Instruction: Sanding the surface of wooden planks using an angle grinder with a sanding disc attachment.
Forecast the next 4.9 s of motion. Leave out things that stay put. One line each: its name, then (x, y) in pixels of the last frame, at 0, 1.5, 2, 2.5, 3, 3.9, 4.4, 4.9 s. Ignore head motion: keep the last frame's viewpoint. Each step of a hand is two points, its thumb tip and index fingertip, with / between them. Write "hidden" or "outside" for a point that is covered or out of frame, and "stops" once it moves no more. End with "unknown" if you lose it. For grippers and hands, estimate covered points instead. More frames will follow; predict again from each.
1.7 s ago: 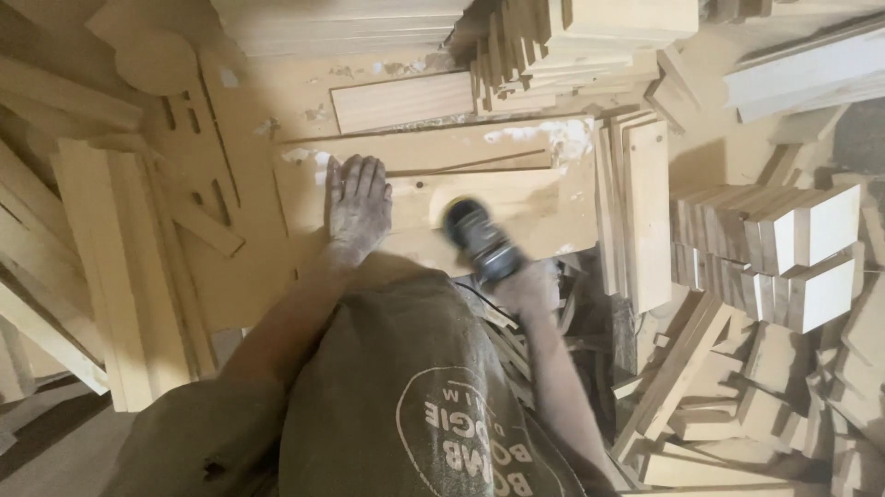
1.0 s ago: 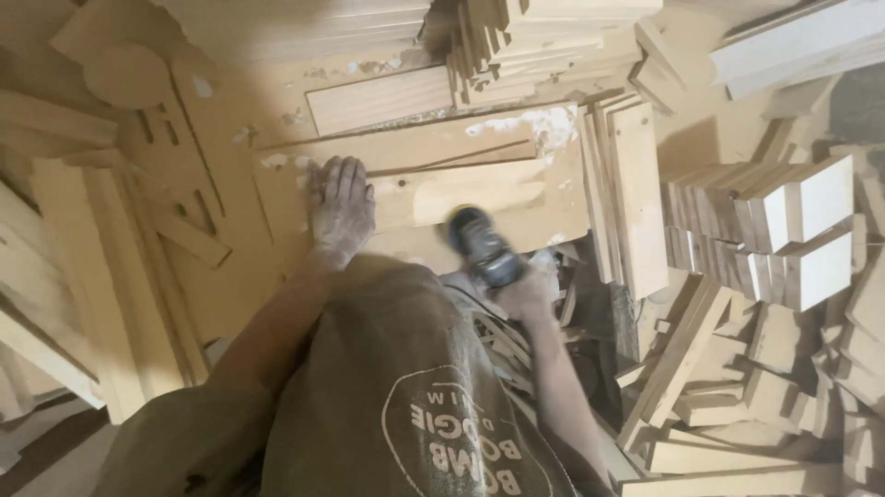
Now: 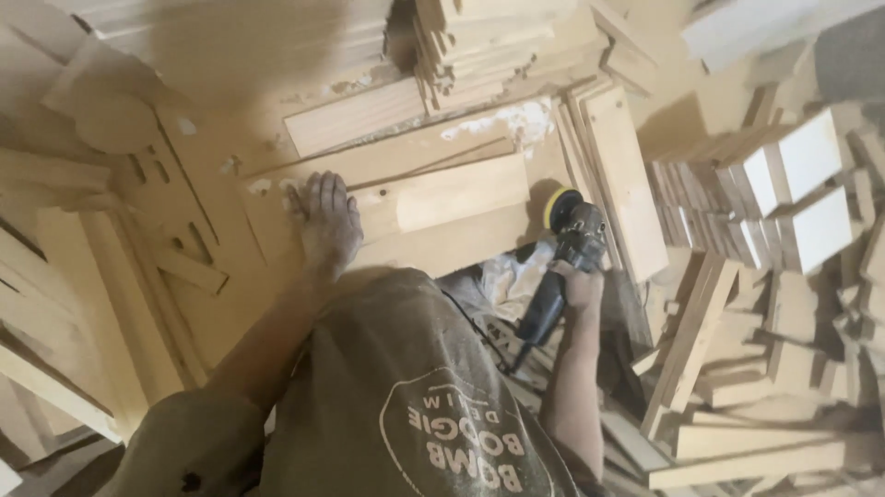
angle grinder with yellow sanding disc: (570, 262) (462, 258) (509, 218) (526, 200) (548, 188) (481, 252) (549, 282) (581, 373)
short pine plank with knot: (418, 199) (413, 190) (409, 196) (414, 198) (422, 196) (421, 191) (424, 191) (472, 220)
left hand: (357, 201)/(341, 179) (365, 206)/(340, 179) (364, 207)/(340, 186) (363, 207)/(340, 186) (365, 207)/(341, 187) (362, 208)/(340, 187) (395, 227)/(368, 181) (451, 250)/(492, 205)
right hand: (548, 258)/(564, 254) (447, 289)/(472, 272) (501, 251)/(519, 235) (500, 227)/(515, 216) (527, 214)/(541, 207) (486, 278)/(498, 280) (539, 274)/(551, 267) (585, 369)/(591, 359)

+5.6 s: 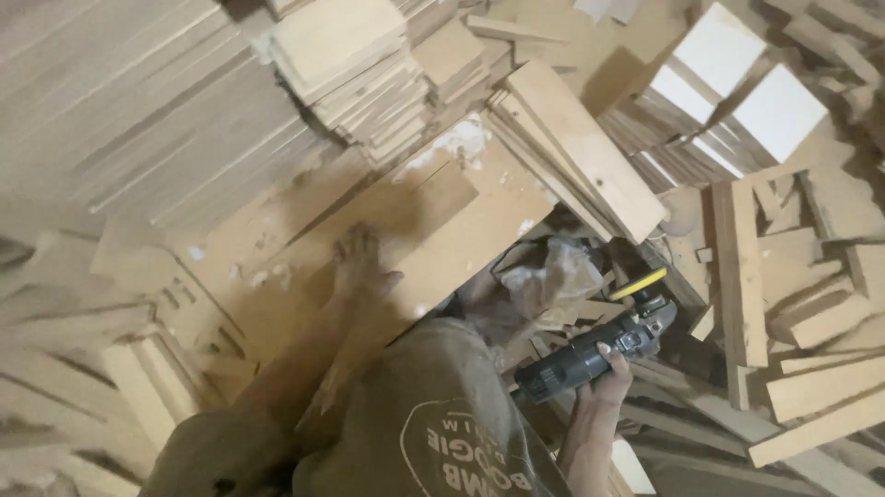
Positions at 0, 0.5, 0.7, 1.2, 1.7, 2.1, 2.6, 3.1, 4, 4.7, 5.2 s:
angle grinder with yellow sanding disc: (599, 351) (505, 245) (465, 252) (465, 215) (459, 186) (442, 263) (490, 187) (473, 229) (507, 197) (547, 311) (536, 313)
short pine plank with knot: (390, 229) (385, 245) (384, 243) (378, 245) (376, 240) (378, 242) (376, 239) (381, 236) (384, 239) (397, 238) (373, 225)
left hand: (404, 273)/(378, 230) (335, 267)/(312, 256) (335, 267)/(313, 256) (335, 263)/(314, 253) (336, 263)/(313, 252) (337, 265)/(312, 253) (334, 260)/(307, 248) (334, 261)/(309, 250) (335, 262)/(312, 251) (432, 230)/(417, 203) (357, 238)/(374, 248)
right hand: (599, 344)/(606, 332) (495, 269)/(513, 252) (466, 280)/(482, 258) (454, 239)/(467, 221) (408, 283)/(410, 254) (431, 290)/(447, 264) (488, 224)/(502, 204) (475, 255)/(489, 238) (476, 243)/(484, 232) (528, 322)/(535, 314) (521, 321)/(531, 311)

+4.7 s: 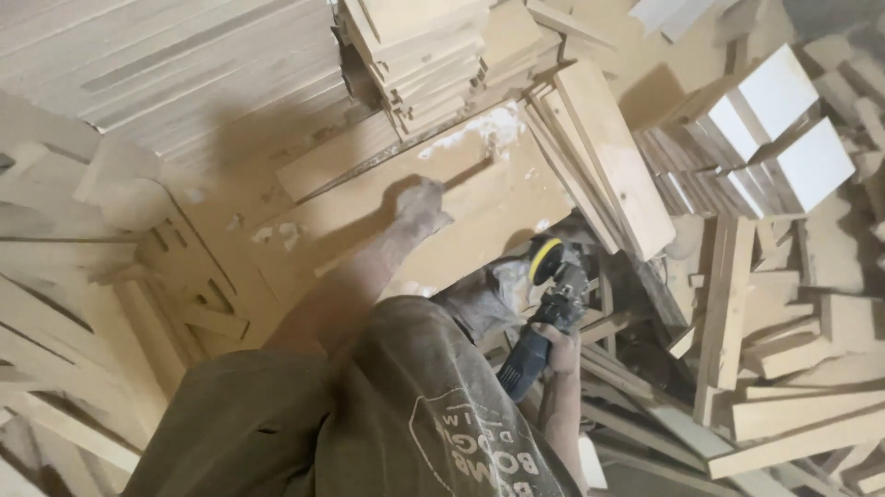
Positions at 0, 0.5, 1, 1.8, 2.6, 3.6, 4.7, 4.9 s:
angle grinder with yellow sanding disc: (550, 318) (539, 318) (458, 269) (508, 222) (479, 278) (553, 292) (486, 276) (435, 268)
short pine plank with knot: (412, 221) (398, 205) (395, 232) (393, 234) (400, 230) (398, 235) (399, 240) (394, 243)
left hand: (448, 219)/(437, 188) (380, 217)/(391, 228) (350, 232)/(336, 217) (348, 230)/(328, 211) (351, 232)/(330, 211) (383, 265)/(359, 228) (350, 242)/(334, 223) (344, 243)/(334, 223)
right hand: (530, 325)/(537, 318) (524, 324)/(534, 315) (451, 299)/(465, 278) (497, 250)/(514, 239) (474, 305)/(491, 281) (538, 283)/(549, 279) (473, 306)/(492, 287) (434, 293)/(449, 258)

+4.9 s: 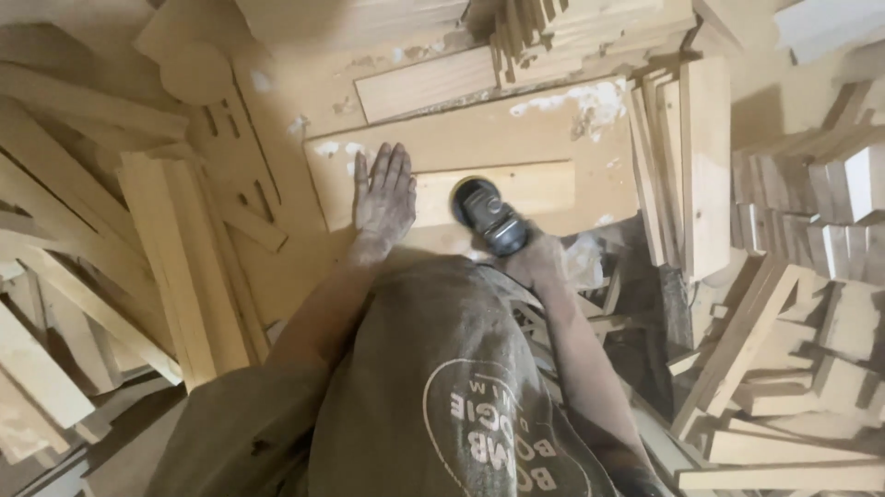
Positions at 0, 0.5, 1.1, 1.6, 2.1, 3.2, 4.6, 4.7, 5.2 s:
angle grinder with yellow sanding disc: (503, 232) (485, 232) (498, 246) (579, 256) (568, 222) (612, 315) (562, 244) (588, 249) (598, 229)
short pine plank with knot: (467, 193) (470, 193) (471, 190) (470, 190) (469, 191) (472, 188) (486, 181) stops
left hand: (417, 179)/(408, 153) (417, 179)/(409, 154) (417, 180)/(409, 152) (416, 179)/(408, 152) (417, 180)/(408, 154) (499, 214)/(495, 155) (431, 174)/(415, 143) stops
right hand: (498, 258)/(519, 225) (481, 258)/(498, 229) (489, 271)/(507, 243) (562, 279)/(584, 259) (547, 252)/(571, 234) (599, 312)/(604, 307) (537, 271)/(557, 256) (562, 264)/(580, 257) (572, 246)/(595, 230)

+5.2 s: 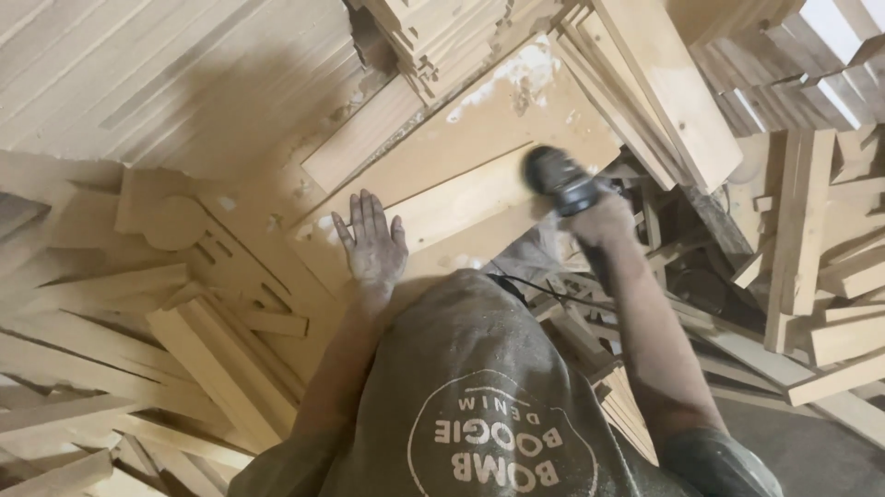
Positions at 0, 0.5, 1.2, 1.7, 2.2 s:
angle grinder with yellow sanding disc: (575, 196) (558, 179) (494, 245) (607, 217) (625, 267)
left hand: (399, 218)/(374, 198) (399, 218)/(373, 197) (397, 218)/(372, 197) (400, 218)/(372, 196) (452, 246)/(424, 198)
right hand: (556, 224)/(575, 197) (533, 217)/(554, 194) (505, 266)/(518, 231) (595, 241)/(615, 221) (615, 261)/(616, 259)

